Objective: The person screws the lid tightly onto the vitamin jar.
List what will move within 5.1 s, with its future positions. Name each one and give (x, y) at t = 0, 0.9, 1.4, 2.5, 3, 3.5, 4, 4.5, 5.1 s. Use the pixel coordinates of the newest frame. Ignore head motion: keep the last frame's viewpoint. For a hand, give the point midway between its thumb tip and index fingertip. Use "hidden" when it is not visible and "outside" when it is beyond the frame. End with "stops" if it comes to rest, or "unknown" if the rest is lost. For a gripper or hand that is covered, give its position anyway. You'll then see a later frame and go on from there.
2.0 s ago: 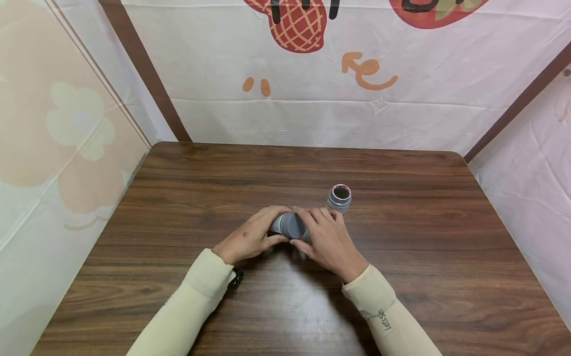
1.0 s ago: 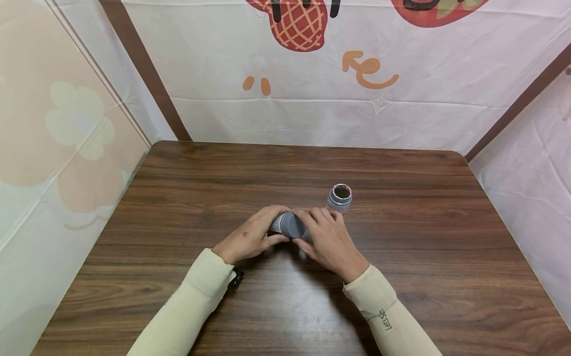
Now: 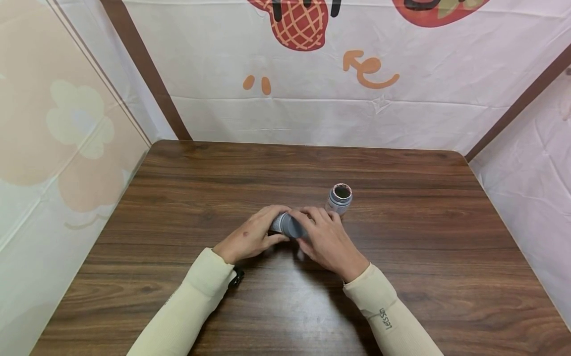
gray vitamin jar: (277, 223) (277, 223) (277, 223) hidden (278, 222) (278, 222) (276, 219) (271, 215) (263, 214)
gray jar lid: (292, 225) (292, 226) (291, 226) (292, 225) (293, 224) (294, 223) (289, 219) (279, 211) (261, 204)
right hand: (282, 225) (281, 227) (282, 227) (282, 226) (283, 224) (284, 223) (285, 221) (278, 222) (264, 219)

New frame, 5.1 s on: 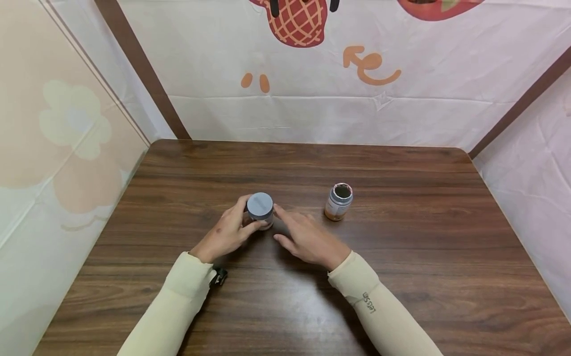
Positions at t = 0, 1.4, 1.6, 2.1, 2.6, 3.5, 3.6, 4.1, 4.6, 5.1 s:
gray vitamin jar: (261, 215) (247, 209) (244, 208) (240, 205) (238, 203) stops
gray jar lid: (260, 205) (243, 197) (240, 196) (237, 193) (233, 190) stops
left hand: (251, 210) (233, 202) (230, 202) (225, 198) (221, 197) (220, 196) (220, 196) (219, 196) (219, 198) (222, 219)
right hand: (263, 220) (245, 217) (243, 217) (239, 215) (235, 214) (234, 212) (234, 212) (234, 213) (233, 213) (244, 214)

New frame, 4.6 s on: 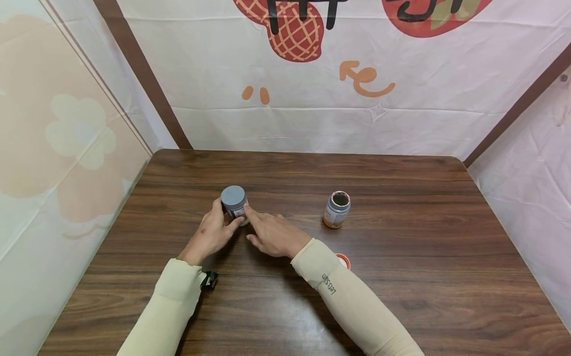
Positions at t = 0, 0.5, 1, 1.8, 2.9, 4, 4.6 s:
left hand: (220, 205) (223, 226) (250, 230) (283, 216) (323, 211) (326, 206) (320, 209)
right hand: (234, 220) (245, 220) (264, 225) (297, 250) (322, 264) (327, 262) (326, 255)

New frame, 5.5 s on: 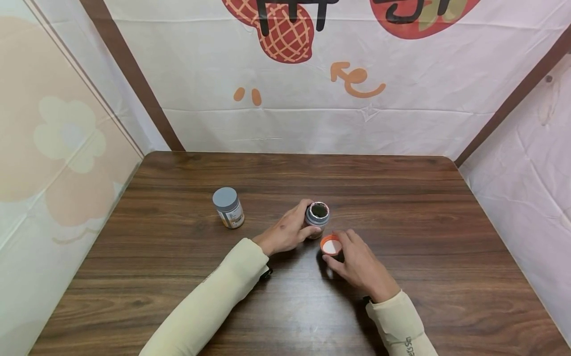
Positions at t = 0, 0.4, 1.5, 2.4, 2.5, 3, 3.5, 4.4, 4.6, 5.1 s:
gray vitamin jar: (316, 218) (311, 219) (301, 222) (307, 227) (308, 227) (308, 228) stops
gray jar lid with orange inside: (331, 246) (333, 244) (337, 235) (337, 234) (336, 233) (333, 232) (320, 230) stops
left hand: (306, 216) (302, 218) (293, 223) (300, 229) (300, 229) (302, 230) stops
right hand: (317, 246) (320, 244) (322, 233) (321, 231) (319, 230) (317, 228) (308, 229) stops

